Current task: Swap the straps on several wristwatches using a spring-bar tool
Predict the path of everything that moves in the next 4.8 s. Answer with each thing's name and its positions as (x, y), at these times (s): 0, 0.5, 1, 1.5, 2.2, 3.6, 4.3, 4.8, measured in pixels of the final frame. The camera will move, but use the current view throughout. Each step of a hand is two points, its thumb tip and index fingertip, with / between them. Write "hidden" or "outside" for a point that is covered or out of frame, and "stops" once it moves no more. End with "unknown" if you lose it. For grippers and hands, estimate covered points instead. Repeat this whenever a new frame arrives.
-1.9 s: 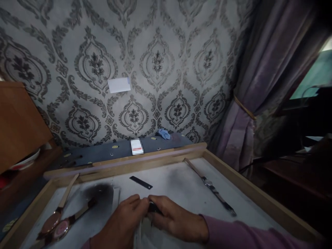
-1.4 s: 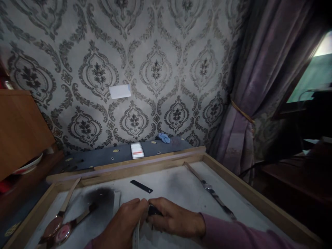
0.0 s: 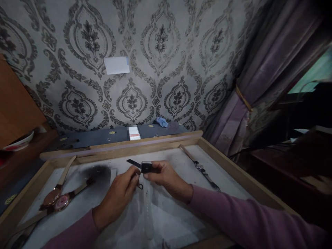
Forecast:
black square smartwatch with grey strap: (147, 167) (146, 173) (142, 169) (143, 168) (143, 167) (150, 172) (148, 172) (149, 174)
short grey watch strap half: (113, 176) (113, 176) (112, 182) (111, 187) (115, 187) (142, 194) (121, 175) (123, 179)
left hand: (140, 176)/(141, 181) (144, 181)/(148, 177) (138, 169)/(137, 178) (117, 172)/(111, 175) (122, 175)/(117, 176) (150, 208)/(144, 212) (138, 170)/(133, 175) (138, 174)/(138, 184)
right hand: (142, 176)/(145, 175) (142, 181)/(148, 179) (142, 172)/(142, 179) (142, 168)/(143, 179) (140, 171)/(143, 175) (138, 177)/(143, 176) (138, 175)/(142, 178) (139, 178)/(142, 180)

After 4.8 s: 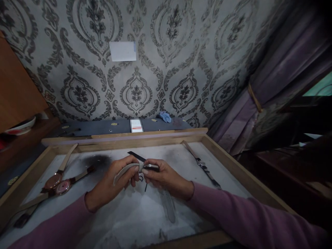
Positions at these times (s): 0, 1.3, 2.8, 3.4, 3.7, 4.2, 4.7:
black square smartwatch with grey strap: (151, 167) (153, 163) (151, 166) (157, 170) (156, 171) (156, 175) (156, 175)
short grey watch strap half: (124, 169) hidden (132, 182) (141, 183) (142, 183) (147, 179) (145, 183)
left hand: (139, 166)/(139, 176) (143, 178)/(144, 183) (145, 166)/(143, 178) (150, 175)/(143, 188) (150, 174)/(144, 187) (149, 176)/(147, 189) (151, 179)/(147, 192)
right hand: (141, 170)/(143, 172) (143, 169)/(150, 168) (148, 160)/(146, 169) (151, 153)/(154, 169) (151, 155)/(151, 170) (151, 157)/(149, 174) (151, 157)/(149, 174)

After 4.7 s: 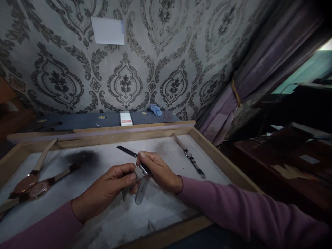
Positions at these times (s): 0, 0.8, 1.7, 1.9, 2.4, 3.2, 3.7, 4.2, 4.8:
black square smartwatch with grey strap: (145, 169) (145, 170) (143, 170) (143, 171) (145, 165) (144, 167) (143, 169) (144, 172) (144, 180)
short grey watch strap half: (134, 178) (135, 178) (130, 181) (130, 181) (128, 172) (129, 175) (133, 176) (135, 179) (137, 185)
left hand: (139, 173)/(136, 187) (140, 173)/(136, 186) (137, 168)/(134, 182) (137, 167)/(138, 180) (137, 169)/(130, 180) (139, 168)/(134, 180) (140, 171)/(134, 182) (140, 173)/(139, 187) (142, 180)/(134, 194)
right hand: (139, 151)/(138, 168) (140, 153)/(142, 170) (138, 154)/(144, 169) (133, 162)/(143, 170) (140, 148)/(140, 164) (138, 151)/(139, 167) (139, 153)/(141, 169) (139, 154)/(143, 172) (138, 161)/(145, 177)

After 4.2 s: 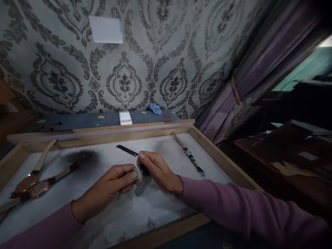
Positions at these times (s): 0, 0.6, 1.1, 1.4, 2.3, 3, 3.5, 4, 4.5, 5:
black square smartwatch with grey strap: (144, 170) (143, 178) (144, 170) (143, 168) (145, 170) (142, 169) (144, 168) (127, 153) (168, 156) (188, 151)
short grey watch strap half: (135, 177) (136, 183) (135, 176) (136, 175) (139, 174) hidden hidden (117, 150) (156, 145) (170, 143)
left hand: (140, 171)/(138, 185) (142, 179)/(134, 193) (141, 170)/(135, 186) (140, 170)/(135, 190) (145, 170)/(138, 186) (129, 170)/(140, 165) (129, 169)/(140, 166) (120, 151)/(113, 162) (157, 141)/(151, 143) unknown
right hand: (139, 153)/(142, 170) (138, 160)/(145, 176) (136, 152)/(138, 169) (137, 151)/(137, 168) (142, 150)/(142, 168) (134, 155)/(143, 165) (138, 158)/(147, 167) (131, 169)/(132, 163) (185, 172)/(185, 182) (198, 178)/(195, 170)

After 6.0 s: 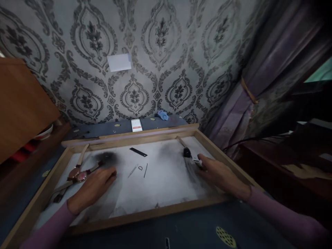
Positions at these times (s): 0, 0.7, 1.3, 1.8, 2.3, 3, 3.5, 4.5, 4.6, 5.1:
pink-faced round wristwatch: (82, 176) (82, 176) (82, 176) (82, 176) (81, 177) (123, 166) (136, 170) (135, 167) stops
brown watch strap half with buckle: (95, 167) (95, 167) (95, 167) (95, 167) (94, 165) (131, 162) (144, 166) (145, 166) (145, 165) (152, 171)
thin silver spring-bar tool: (132, 172) (132, 172) (132, 172) (126, 170) (124, 164) (133, 165) (141, 166) (144, 163) stops
left hand: (115, 176)/(113, 182) (124, 185)/(134, 176) (117, 179)/(124, 176) (80, 178)/(85, 177) (82, 181)/(81, 178) (128, 170)/(127, 167) (139, 178)/(138, 173) (134, 173)/(134, 172) stops
right hand: (198, 169)/(197, 165) (183, 167)/(178, 165) (149, 173)/(146, 177) (131, 167)/(129, 172) (131, 164)/(127, 168) (142, 158)/(141, 160) (141, 164)/(139, 168) (143, 165)/(144, 169) (143, 165)/(144, 168) (145, 164)/(142, 166)

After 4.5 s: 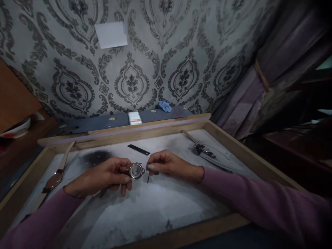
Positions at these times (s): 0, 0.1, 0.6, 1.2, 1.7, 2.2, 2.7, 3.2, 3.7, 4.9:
pink-faced round wristwatch: (136, 171) (136, 170) (137, 171) (139, 173) (141, 174) (145, 175) (147, 177) (150, 174) (146, 163) (143, 182)
brown watch strap half with buckle: (149, 168) (149, 167) (159, 175) (167, 171) stops
thin silver spring-bar tool: (147, 164) (147, 164) (149, 164) (157, 163) (162, 161) (152, 168) (149, 172) hidden hidden hidden
left hand: (135, 180)/(135, 178) (135, 180)/(134, 178) (135, 179)/(133, 179) (137, 178)/(134, 181) (140, 178)/(137, 181) (142, 182)/(142, 183) (144, 183)/(141, 191) (144, 178)/(142, 188) (140, 167)/(141, 171) (149, 180)/(147, 172)
right hand: (147, 168)/(148, 172) (147, 168)/(147, 171) (150, 166)/(145, 169) (156, 169)/(154, 170) (158, 168)/(153, 167) (149, 164)/(153, 172) (145, 179)/(153, 184) (144, 172)/(151, 181) (147, 167)/(147, 168) (148, 171)/(144, 165)

